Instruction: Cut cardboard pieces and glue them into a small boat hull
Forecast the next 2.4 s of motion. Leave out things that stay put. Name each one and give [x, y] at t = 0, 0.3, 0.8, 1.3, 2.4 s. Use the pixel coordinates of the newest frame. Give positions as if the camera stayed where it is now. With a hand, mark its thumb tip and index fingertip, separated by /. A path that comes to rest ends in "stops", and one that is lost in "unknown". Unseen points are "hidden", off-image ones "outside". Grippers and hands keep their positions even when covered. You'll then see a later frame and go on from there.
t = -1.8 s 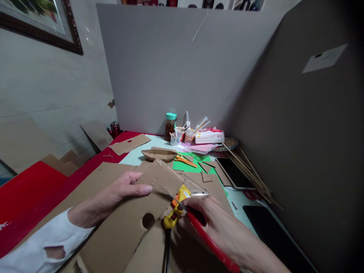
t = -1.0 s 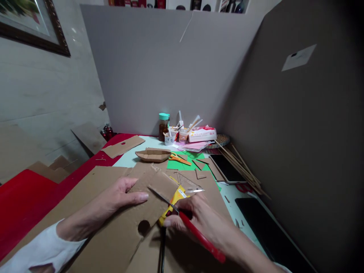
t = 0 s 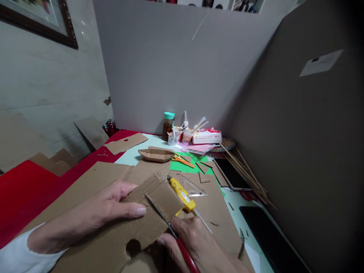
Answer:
red-handled scissors: [180, 232] [178, 234] [178, 242] [175, 236] hidden
large corrugated cardboard piece: [121, 237] [117, 236] [119, 253] [111, 250] [114, 268]
left hand: [151, 208]/[158, 207] [151, 206]/[161, 201] [158, 220]/[168, 216] [149, 218]/[153, 223] [145, 241]/[155, 223]

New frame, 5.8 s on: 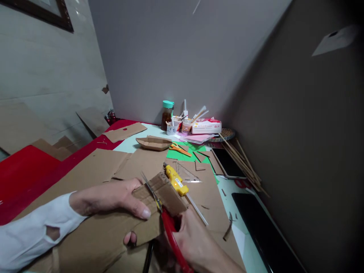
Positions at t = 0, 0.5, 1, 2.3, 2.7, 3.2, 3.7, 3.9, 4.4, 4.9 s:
red-handled scissors: [164, 215] [164, 209] [191, 185] [233, 164] [233, 167] [188, 190] [196, 198] [175, 208] [182, 201] [183, 198]
large corrugated cardboard piece: [113, 234] [121, 228] [129, 189] [202, 151] [204, 149] [153, 172] [96, 134] [116, 142] [128, 153] [112, 140]
small rectangular cardboard offcut: hidden [145, 162] hidden [159, 147] [166, 142] [219, 150] stops
left hand: [151, 216]/[156, 197] [148, 217]/[149, 206] [141, 151]/[146, 155] [158, 149]/[162, 148] [170, 141]/[171, 142] [160, 180]/[162, 170] [119, 134]/[123, 130] [130, 147]/[130, 143] [137, 156]/[143, 151] [124, 147]/[123, 140]
right hand: [144, 226]/[149, 217] [149, 223]/[161, 232] [169, 189]/[174, 192] [213, 162]/[216, 171] [213, 163]/[215, 173] [174, 196]/[183, 202] [178, 207]/[180, 200] [167, 222]/[173, 210] [170, 209]/[180, 209] [174, 207]/[180, 202]

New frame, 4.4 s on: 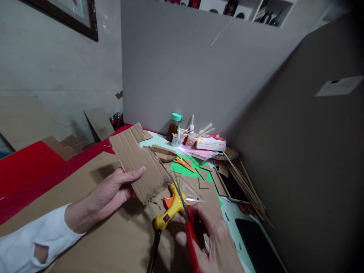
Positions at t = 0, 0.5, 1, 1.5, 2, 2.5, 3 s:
red-handled scissors: [188, 222] [189, 219] [184, 220] [179, 222] [178, 223] [178, 226] [178, 229]
large corrugated cardboard piece: [138, 163] [126, 149] [130, 152] [131, 155] [143, 170] stops
left hand: [147, 168]/[151, 162] [136, 157]/[135, 150] [145, 168]/[142, 165] [145, 165]/[143, 152] [155, 187]/[159, 175] [155, 189]/[159, 172] [156, 185]/[156, 163]
right hand: [175, 230]/[185, 231] [179, 229]/[186, 223] [172, 236]/[178, 225] [168, 242]/[174, 236] [164, 241]/[179, 240] [167, 239]/[179, 245] [172, 237]/[188, 254]

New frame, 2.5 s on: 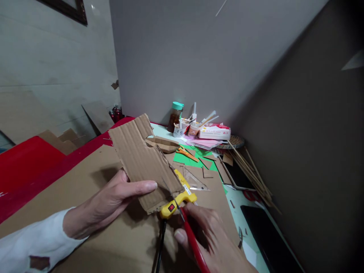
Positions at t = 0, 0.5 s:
left hand: [159, 181]/[162, 163] [159, 177]/[158, 154]
right hand: [173, 230]/[185, 235] [178, 228]/[196, 244]

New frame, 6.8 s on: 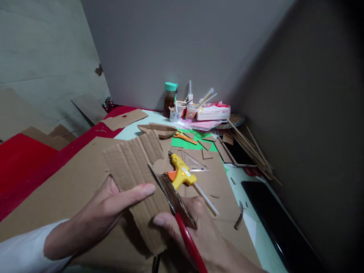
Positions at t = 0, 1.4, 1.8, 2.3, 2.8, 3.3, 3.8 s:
red-handled scissors: [177, 217] [188, 209] [242, 217] [194, 213] [172, 216] [167, 201] [168, 213]
large corrugated cardboard piece: hidden [135, 179] [130, 197] [134, 190] [132, 189] [139, 193] [139, 199]
right hand: [154, 218]/[169, 226] [163, 215]/[191, 232] [208, 222]/[236, 241] [182, 224]/[203, 236] [161, 249]/[169, 238] [143, 223]/[159, 209] [145, 225]/[153, 206]

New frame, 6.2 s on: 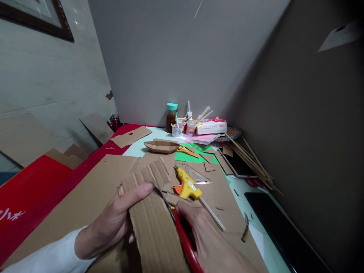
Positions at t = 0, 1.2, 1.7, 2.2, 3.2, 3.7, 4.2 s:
red-handled scissors: [175, 218] [177, 216] [178, 220] [186, 214] [214, 181] stops
large corrugated cardboard piece: [155, 220] hidden hidden [148, 236] [117, 166] [113, 181] [113, 178]
right hand: [171, 231]/[173, 234] [161, 234]/[180, 235] [168, 234]/[181, 238] [171, 227]/[196, 238] [184, 211]/[178, 196] [217, 250]/[211, 272] [160, 197]/[163, 189]

